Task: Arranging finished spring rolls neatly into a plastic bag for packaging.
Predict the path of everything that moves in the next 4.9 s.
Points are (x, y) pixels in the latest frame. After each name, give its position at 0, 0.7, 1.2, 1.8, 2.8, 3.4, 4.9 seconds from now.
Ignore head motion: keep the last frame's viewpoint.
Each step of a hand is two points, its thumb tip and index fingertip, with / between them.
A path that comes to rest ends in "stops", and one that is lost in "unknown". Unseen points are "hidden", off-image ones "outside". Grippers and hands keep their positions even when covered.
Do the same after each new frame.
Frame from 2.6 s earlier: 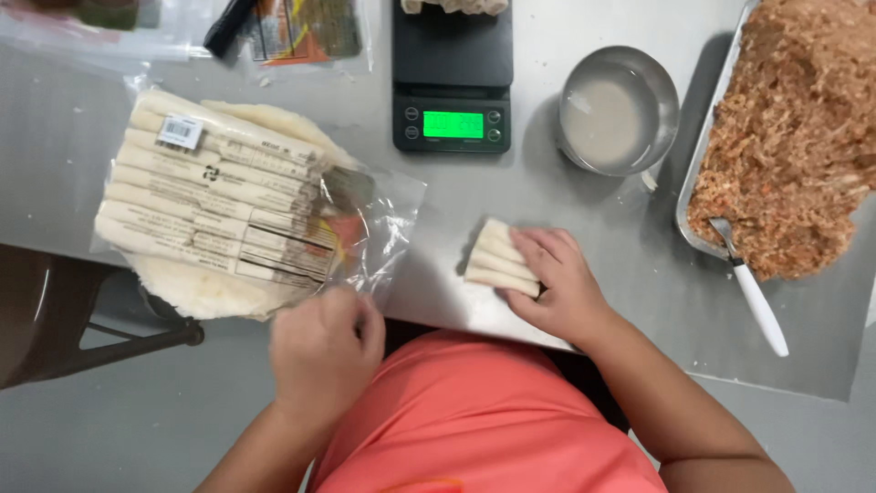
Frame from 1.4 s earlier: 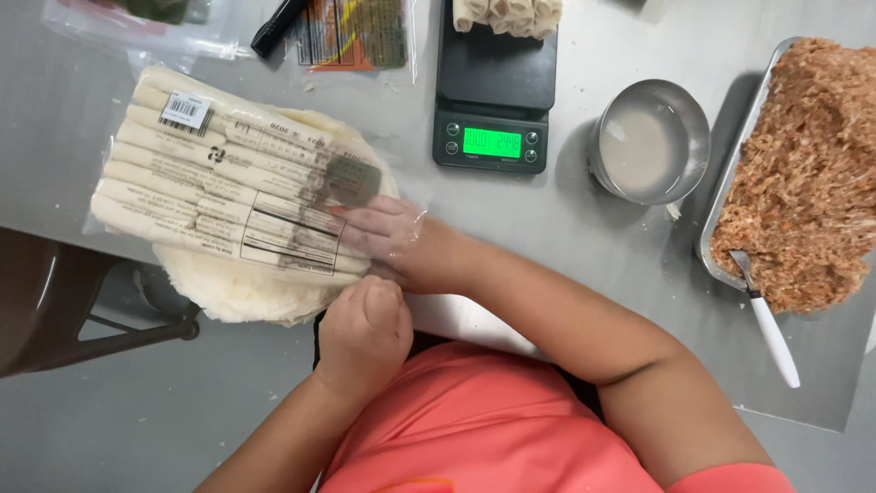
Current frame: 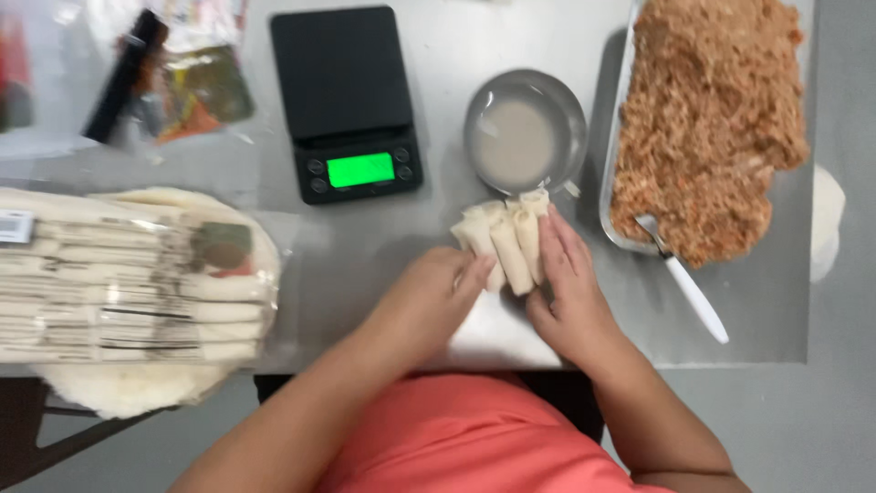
pile of spring rolls: (504, 242) (507, 250) (524, 246) stops
small bunch of spring rolls: hidden (452, 276) (462, 343) (445, 326) (473, 349) (478, 340) (440, 335)
left hand: (496, 267)/(487, 271) (450, 284)/(463, 269) (454, 365)/(460, 327) (458, 359)/(452, 316) (457, 378)/(456, 336) (455, 310)/(458, 308) (418, 316)/(413, 292)
right hand: (540, 297)/(553, 227) (510, 283)/(526, 246) (508, 376)/(486, 331) (465, 364)/(472, 322) (484, 382)/(502, 323) (477, 371)/(477, 334) (439, 362)/(444, 334)

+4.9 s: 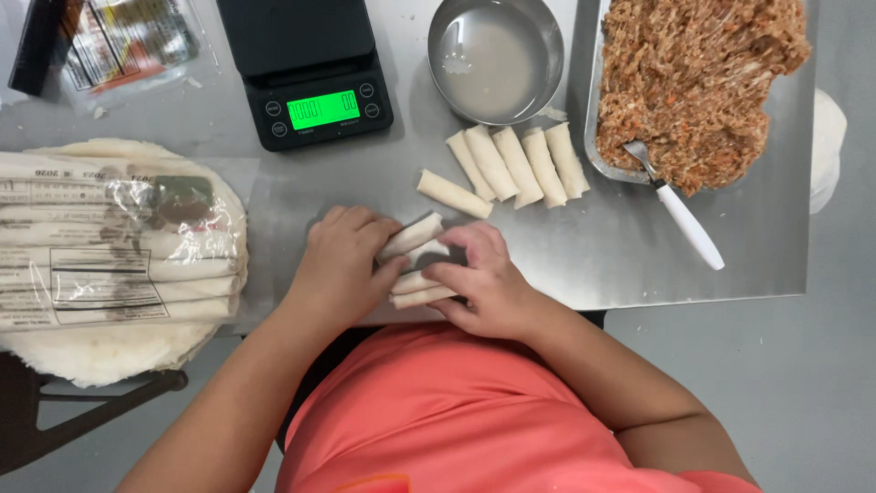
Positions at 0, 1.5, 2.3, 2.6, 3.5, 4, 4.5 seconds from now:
clear printed plastic bag of spring rolls: (79, 244) (79, 244) (76, 227) (71, 228) (84, 233) (83, 228) (89, 237)
small bunch of spring rolls: (424, 283) (449, 268) (358, 255) (264, 196) (223, 211) hidden hidden
left hand: (400, 266)/(394, 242) (430, 256)/(423, 237) (233, 273)/(207, 264) (196, 260)/(184, 258) (190, 275)/(195, 263) (231, 183)/(220, 199) (260, 219)/(256, 226)
right hand: (425, 310)/(428, 282) (449, 309)/(448, 267) (372, 291)/(347, 229) (275, 248)/(271, 171) (231, 252)/(235, 188) (247, 255)/(234, 207) (255, 256)/(232, 223)

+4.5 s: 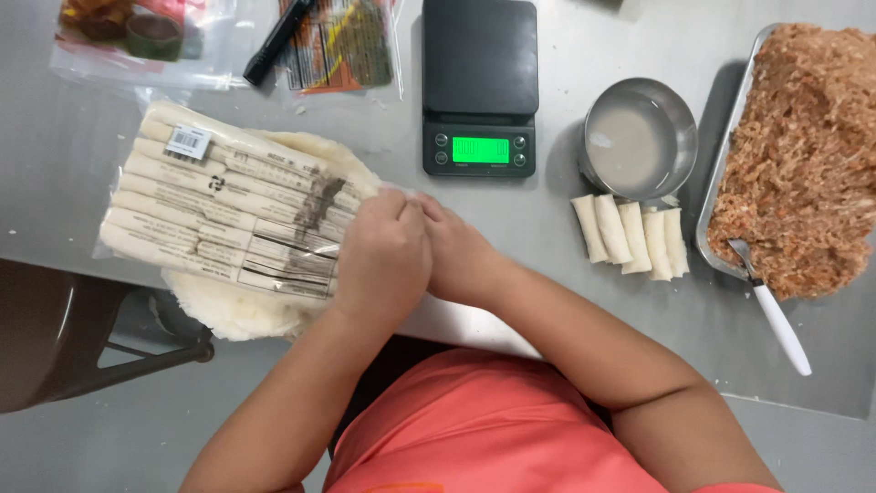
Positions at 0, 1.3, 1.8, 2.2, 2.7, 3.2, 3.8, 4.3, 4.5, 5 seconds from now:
left hand: (415, 227)/(408, 232) (140, 193)/(113, 170) (234, 185)/(212, 132) (240, 192)/(229, 140) (232, 218)/(231, 143) (231, 221)/(236, 148) (225, 224)/(239, 153) (331, 242)/(285, 181) (485, 301)/(473, 232) (533, 260)/(532, 246)
right hand: (399, 257)/(390, 225) (405, 226)/(380, 193) (398, 230)/(376, 192) (405, 233)/(379, 195) (396, 233)/(375, 189) (407, 234)/(384, 188) (383, 239)/(375, 232) (458, 295)/(469, 279) (587, 265)/(610, 248) (584, 277)/(592, 254)

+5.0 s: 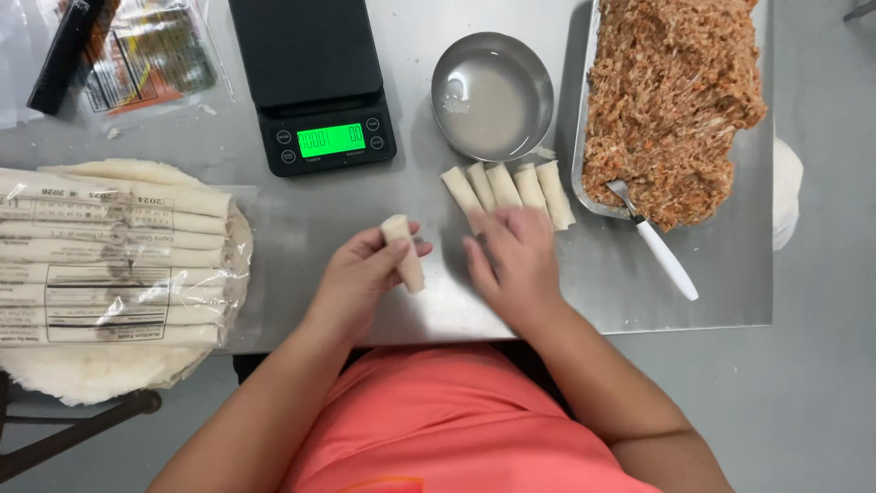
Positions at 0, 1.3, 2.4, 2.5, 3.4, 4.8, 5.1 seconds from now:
small bunch of spring rolls: (402, 252) (397, 296) (466, 290) (463, 293) (447, 260) (439, 252) (439, 252)
single spring roll: hidden hidden (439, 236) (437, 238) (430, 205) stops
left hand: (413, 245)/(416, 229) (419, 319)/(427, 278) (423, 261)/(419, 237) (419, 263)/(415, 237) (406, 257)/(406, 228) (397, 409)/(394, 437) (404, 400)/(395, 431)
right hand: (466, 253)/(469, 227) (436, 321)/(430, 289) (459, 320)/(464, 284) (457, 322)/(460, 288) (449, 284)/(453, 251) (474, 409)/(434, 452) (480, 421)/(433, 450)

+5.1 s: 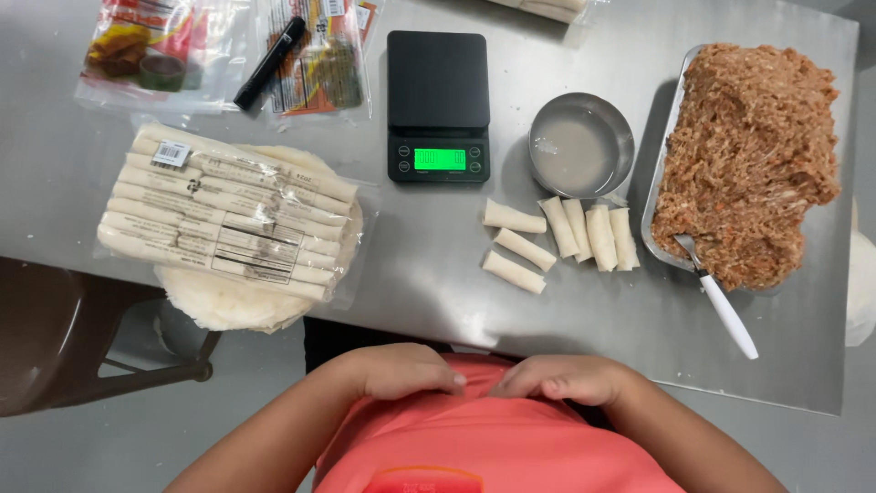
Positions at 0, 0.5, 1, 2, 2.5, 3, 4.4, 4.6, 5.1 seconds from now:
small bunch of spring rolls: (519, 260) (519, 260) (525, 262) (531, 276) (535, 294) (530, 304) (543, 306) (529, 296) (525, 277)
single spring roll: (513, 218) (513, 218) (513, 218) (513, 218) (537, 222) (525, 247) (549, 290) (534, 280) (527, 268)
single spring roll: (558, 226) (558, 226) (558, 226) (558, 226) (558, 226) (558, 226) (537, 261) (538, 252) (519, 265)
left hand: (468, 384)/(452, 415) (499, 270)/(504, 274) (497, 287)/(506, 277) (508, 262)/(509, 259) (526, 252)/(529, 236) (504, 269)/(497, 255) (524, 257)/(531, 251) (509, 254)/(512, 247) (498, 273)/(499, 276)
right hand: (549, 394)/(490, 431) (555, 375)/(484, 392) (550, 370)/(466, 371) (522, 307)/(532, 296) (528, 321)/(538, 291) (521, 334)/(527, 305) (525, 343)/(541, 295) (514, 331)/(524, 287) (513, 315)/(527, 264)

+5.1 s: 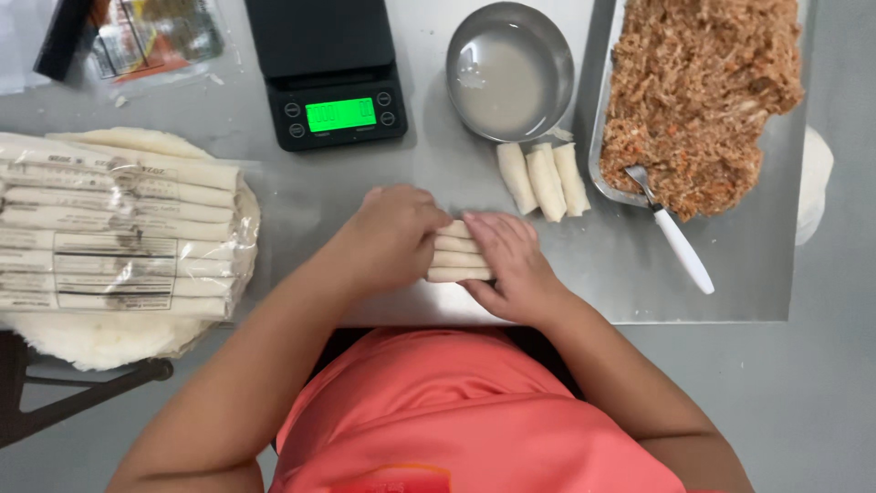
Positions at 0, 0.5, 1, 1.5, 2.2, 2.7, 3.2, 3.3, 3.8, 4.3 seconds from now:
clear printed plastic bag of spring rolls: (85, 230) (64, 216) (56, 225) (49, 225) (54, 215) (86, 233) stops
small bunch of spring rolls: (460, 252) (377, 250) (208, 249) (171, 259) hidden hidden hidden hidden hidden hidden
single spring roll: hidden hidden hidden hidden (485, 183) (507, 173) (412, 245) (414, 245) (399, 267) (399, 308)
single spring roll: hidden hidden hidden hidden hidden (544, 164) (537, 183) (518, 200) (460, 253) (472, 262)
left hand: (434, 245)/(436, 248) (245, 309)/(225, 317) (239, 311)/(230, 329) (253, 313)/(249, 319) (198, 284)/(156, 230) (462, 256)/(466, 234) (422, 259)/(428, 233) (411, 267)/(423, 221) (420, 289)/(417, 256) (421, 329)/(447, 254)
right hand: (458, 288)/(465, 229) (386, 290)/(377, 228) (217, 313)/(199, 214) (213, 305)/(159, 231) (273, 274)/(214, 238) (512, 215)/(517, 193) (536, 215)/(551, 187) (517, 229)/(527, 202) (475, 279)/(469, 233) (489, 289)/(485, 243)

